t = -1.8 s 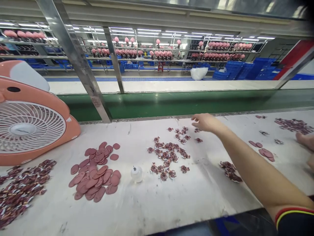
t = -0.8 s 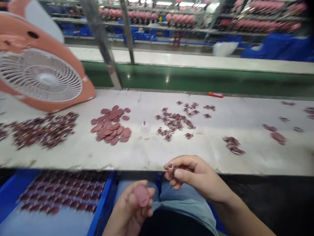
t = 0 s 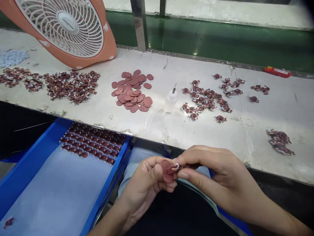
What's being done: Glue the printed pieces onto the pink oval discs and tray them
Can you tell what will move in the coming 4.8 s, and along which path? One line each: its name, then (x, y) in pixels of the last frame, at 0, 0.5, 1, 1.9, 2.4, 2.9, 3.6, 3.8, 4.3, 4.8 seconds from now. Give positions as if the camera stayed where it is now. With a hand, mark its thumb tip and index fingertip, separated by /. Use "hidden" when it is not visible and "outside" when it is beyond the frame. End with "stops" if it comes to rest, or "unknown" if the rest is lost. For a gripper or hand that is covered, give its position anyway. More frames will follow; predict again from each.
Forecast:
pink oval disc: (167, 171) (161, 168) (161, 167) (160, 166) (158, 175) (159, 170) (157, 168) (157, 168) (155, 165) (154, 156)
small maroon printed piece: (175, 168) (167, 168) (165, 167) (162, 168) (166, 189) (167, 183) (160, 174) (161, 173) (157, 165) (156, 157)
left hand: (163, 164)/(171, 174) (157, 160)/(168, 169) (156, 159)/(166, 167) (156, 157)/(165, 163) (157, 177)/(166, 172) (157, 170)/(165, 168) (153, 163)/(164, 168) (152, 161)/(164, 169) (147, 154)/(158, 166) (141, 146)/(163, 156)
right hand: (179, 174)/(174, 172) (171, 171)/(167, 172) (171, 169)/(160, 168) (170, 169)/(162, 170) (174, 191)/(163, 189) (174, 184)/(158, 181) (170, 176)/(150, 174) (169, 178)/(153, 168) (162, 170)/(151, 162) (159, 160)/(152, 157)

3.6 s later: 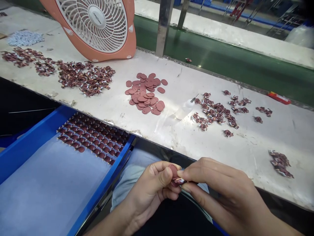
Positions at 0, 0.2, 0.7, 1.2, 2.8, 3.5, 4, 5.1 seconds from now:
clear glue bottle with needle tip: (185, 109) (185, 109) (185, 109) (185, 109) (185, 109) (185, 109) (185, 109) (200, 147)
pink oval disc: (173, 174) (172, 174) (168, 170) (168, 160) (79, 157) (82, 156) hidden hidden
small maroon printed piece: (179, 181) (179, 179) (173, 170) (172, 162) (74, 161) (77, 159) hidden hidden
left hand: (172, 168)/(178, 175) (170, 166)/(178, 175) (160, 158)/(170, 172) (155, 149)/(176, 162) (80, 156)/(78, 155) (84, 155)/(81, 154) (107, 129)/(103, 120) (160, 124)/(156, 126)
right hand: (188, 184)/(174, 179) (187, 186)/(177, 174) (180, 177)/(172, 167) (177, 165)/(172, 162) (168, 168)/(167, 164) (166, 161)/(163, 163) (180, 121)/(193, 104) (189, 148)/(189, 141)

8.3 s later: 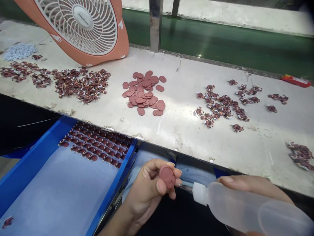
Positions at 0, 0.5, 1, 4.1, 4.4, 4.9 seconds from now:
pink oval disc: (167, 177) (167, 176) (167, 176) hidden (185, 171) (183, 176)
small maroon printed piece: hidden hidden hidden (248, 123) (222, 156) (205, 170)

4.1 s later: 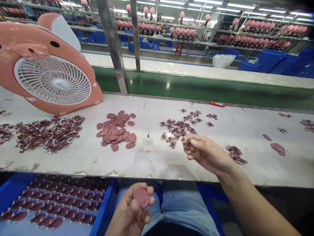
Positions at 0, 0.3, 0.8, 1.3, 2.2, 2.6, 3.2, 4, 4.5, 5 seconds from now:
pink oval disc: hidden (149, 197) (150, 203) (149, 207) (149, 204) (149, 202) (148, 204) (151, 215) (152, 225) (150, 219)
small maroon printed piece: (186, 144) (172, 174) (163, 190) (156, 201) (154, 202) (154, 201) (153, 204) (160, 231) outside outside
right hand: (186, 138)/(181, 140) (175, 174)/(170, 171) (164, 195)/(160, 186) (162, 206)/(150, 204) (160, 203)/(156, 210) (159, 204)/(154, 207) (160, 205)/(154, 211) (169, 225)/(157, 228) unknown

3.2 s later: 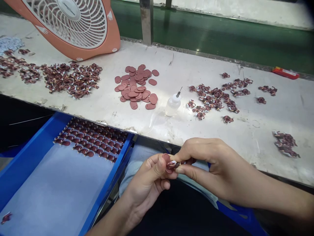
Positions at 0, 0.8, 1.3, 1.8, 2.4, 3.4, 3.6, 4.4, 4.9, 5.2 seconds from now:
pink oval disc: (167, 163) (173, 175) (175, 184) (173, 178) (172, 160) (167, 154) (164, 155) (163, 155) (156, 152) (149, 152)
small maroon printed piece: (173, 165) (184, 193) (186, 208) (183, 202) (178, 167) (171, 157) (166, 154) (163, 157) (158, 151) (152, 151)
left hand: (167, 156)/(171, 165) (177, 183)/(177, 174) (184, 197)/(177, 177) (179, 193)/(176, 174) (169, 155)/(173, 160) (163, 149)/(169, 154) (157, 149)/(167, 155) (159, 151)/(161, 156) (148, 144)/(157, 152) (141, 145)/(154, 150)
right hand: (181, 168)/(175, 171) (193, 190)/(180, 189) unknown

